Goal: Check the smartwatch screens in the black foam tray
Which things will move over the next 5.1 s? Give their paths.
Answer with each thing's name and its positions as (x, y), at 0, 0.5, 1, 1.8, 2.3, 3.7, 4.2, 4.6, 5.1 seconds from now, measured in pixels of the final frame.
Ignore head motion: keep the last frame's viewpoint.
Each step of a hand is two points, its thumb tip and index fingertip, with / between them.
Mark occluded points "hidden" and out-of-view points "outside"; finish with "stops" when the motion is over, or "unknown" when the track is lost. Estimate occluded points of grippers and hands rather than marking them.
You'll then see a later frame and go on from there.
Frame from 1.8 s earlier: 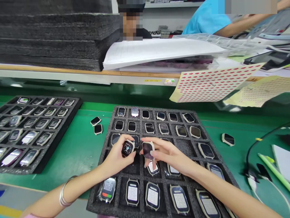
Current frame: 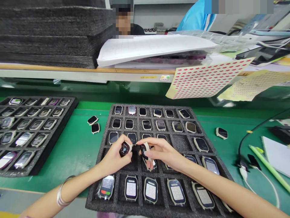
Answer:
silver square smartwatch: (125, 148) (124, 148) (128, 144) (130, 145) (121, 138) (106, 158) (104, 164) (103, 170) (102, 178)
silver square smartwatch: (145, 151) (146, 151) (145, 147) (148, 148) (139, 152) (124, 178) stops
silver square smartwatch: (113, 137) (113, 137) (113, 137) (113, 137) (113, 137) (113, 137) (118, 138) (124, 138) (131, 139)
silver square smartwatch: (132, 138) (132, 138) (132, 138) hidden hidden (135, 145) (127, 156) (141, 152) (152, 143)
left hand: (129, 152)/(131, 146) (128, 150)/(129, 145) (133, 149)/(133, 133) (129, 148)/(135, 136) (121, 140)/(125, 128) (111, 160)/(113, 146) unknown
right hand: (144, 153)/(136, 144) (145, 153)/(138, 143) (147, 149)/(138, 138) (148, 148)/(140, 136) (138, 164)/(132, 142) (134, 148)/(133, 146) (125, 166)/(127, 163) (133, 158)/(134, 154) (156, 142)/(144, 130)

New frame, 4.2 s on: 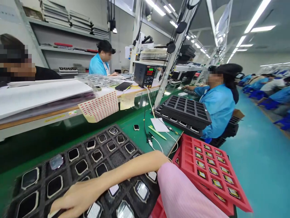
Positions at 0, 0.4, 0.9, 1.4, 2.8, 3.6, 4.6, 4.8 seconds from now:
silver square smartwatch: (29, 202) (36, 195) (46, 187) (42, 195) (42, 198) (38, 202) (54, 189) (54, 190)
silver square smartwatch: (54, 213) (64, 190) (72, 171) (70, 177) (70, 181) (71, 181) (76, 177) (77, 177)
right hand: outside (54, 207)/(58, 200) (73, 168)/(63, 164) (71, 173)/(59, 171) (68, 180)/(58, 177) (69, 182)/(59, 178) (74, 175)/(65, 169) (72, 177)/(65, 170)

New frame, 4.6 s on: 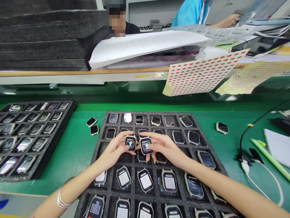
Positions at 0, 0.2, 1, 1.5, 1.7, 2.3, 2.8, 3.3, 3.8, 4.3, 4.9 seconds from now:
silver square smartwatch: (130, 143) (130, 143) (109, 142) (105, 145) (106, 144) (104, 151) stops
silver square smartwatch: (146, 145) (146, 146) (121, 151) stops
silver square smartwatch: (142, 156) (142, 156) (142, 156) (142, 156) (142, 156) (143, 156) (149, 157) (147, 141) (148, 148) (148, 150) (147, 152)
silver square smartwatch: (160, 158) (160, 158) (160, 158) (160, 158) (157, 158) (163, 159) (182, 139) (181, 150) (177, 152) (174, 152) (174, 153)
left hand: (130, 146)/(135, 132) (130, 146)/(135, 133) (111, 142)/(114, 132) (108, 143)/(110, 135) (109, 147)/(110, 135) (136, 152)/(134, 151) (153, 152)/(150, 151) (150, 134)/(151, 134) (152, 151)/(154, 135) stops
right hand: (147, 145)/(139, 132) (145, 145)/(138, 133) (123, 163)/(120, 143) (161, 148)/(159, 145) (162, 149)/(161, 146) (158, 156)/(158, 147) (175, 134)/(168, 123) (176, 148)/(160, 132) (173, 151)/(159, 136) (172, 150)/(159, 135) (170, 153)/(157, 136)

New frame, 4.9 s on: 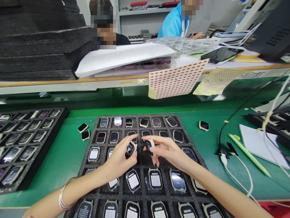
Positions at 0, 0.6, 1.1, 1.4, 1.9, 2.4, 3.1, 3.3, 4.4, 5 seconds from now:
silver square smartwatch: (130, 150) (130, 148) (129, 146) (132, 145) (135, 146) (135, 146) (132, 148) (132, 149) (136, 145) (136, 149)
silver square smartwatch: (150, 147) (149, 147) (151, 146) (149, 146) (152, 144) (153, 146) (150, 157) stops
silver square smartwatch: (189, 154) (189, 154) (189, 154) (189, 154) (189, 154) (189, 154) (189, 155) (189, 155) (162, 146) (160, 149)
left hand: (135, 151)/(139, 134) (134, 150)/(138, 134) (134, 148)/(137, 131) (138, 150)/(134, 128) (136, 144)/(140, 136) (137, 144)/(141, 137) (137, 147)/(137, 141) (136, 147)/(136, 141) (146, 148)/(146, 138) (142, 152)/(147, 144)
right hand: (150, 149)/(141, 135) (150, 148)/(141, 136) (151, 148)/(143, 134) (152, 147)/(142, 134) (153, 145)/(146, 132) (151, 146)/(145, 133) (161, 153)/(157, 145) (183, 151)/(185, 150) (165, 144)/(157, 136) (163, 150)/(153, 139)

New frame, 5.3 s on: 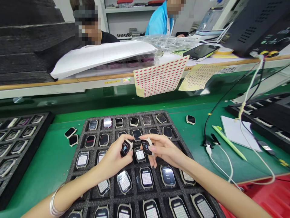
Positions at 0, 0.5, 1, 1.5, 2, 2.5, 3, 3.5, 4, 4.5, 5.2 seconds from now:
silver square smartwatch: (146, 147) (146, 147) (147, 146) (146, 146) (149, 147) (149, 148) (157, 154) stops
silver square smartwatch: (167, 132) (167, 132) (167, 132) (167, 132) (167, 132) (167, 132) (167, 132) (166, 131) (150, 127) (143, 137) (142, 142)
left hand: (131, 152)/(135, 142) (130, 150)/(133, 140) (129, 149)/(133, 139) (133, 150)/(130, 130) (131, 148)/(134, 137) (132, 147)/(135, 138) (134, 150)/(135, 140) (130, 152)/(134, 141) (130, 149)/(130, 133) (129, 146)/(128, 132) (129, 151)/(132, 136)
right hand: (149, 148)/(140, 138) (147, 148)/(139, 140) (148, 146)/(141, 137) (148, 145)/(139, 135) (149, 146)/(140, 136) (147, 151)/(140, 136) (164, 159)/(154, 142) (163, 131)/(167, 127) (150, 124)/(142, 119) (147, 134)/(138, 126) (146, 142)/(137, 131)

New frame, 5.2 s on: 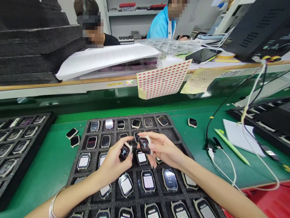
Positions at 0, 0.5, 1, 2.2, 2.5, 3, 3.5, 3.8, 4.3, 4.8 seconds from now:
silver square smartwatch: (125, 151) (125, 151) (124, 150) (129, 144) (129, 144) (129, 145) (129, 147) (127, 149) (121, 158) (121, 158)
silver square smartwatch: (145, 145) (145, 146) (145, 145) (147, 144) (146, 144) (148, 145) (151, 142) (149, 137) (146, 140) (146, 142)
silver square smartwatch: (106, 142) (106, 142) (106, 142) (106, 142) (106, 142) (106, 142) (106, 142) (106, 142) (108, 140) (115, 137)
left hand: (131, 153)/(135, 138) (131, 153)/(135, 138) (130, 151)/(133, 137) (130, 147)/(132, 135) (130, 148)/(132, 136) (132, 147)/(133, 137) (133, 145)/(133, 139) (131, 158)/(133, 142) (109, 138)/(107, 140) (118, 133)/(121, 131)
right hand: (149, 145)/(139, 133) (148, 146)/(139, 135) (149, 145)/(140, 135) (148, 144)/(139, 129) (147, 145)/(139, 130) (147, 143)/(139, 130) (153, 137)/(142, 128) (153, 136)/(144, 124) (150, 138)/(142, 129) (149, 142)/(140, 130)

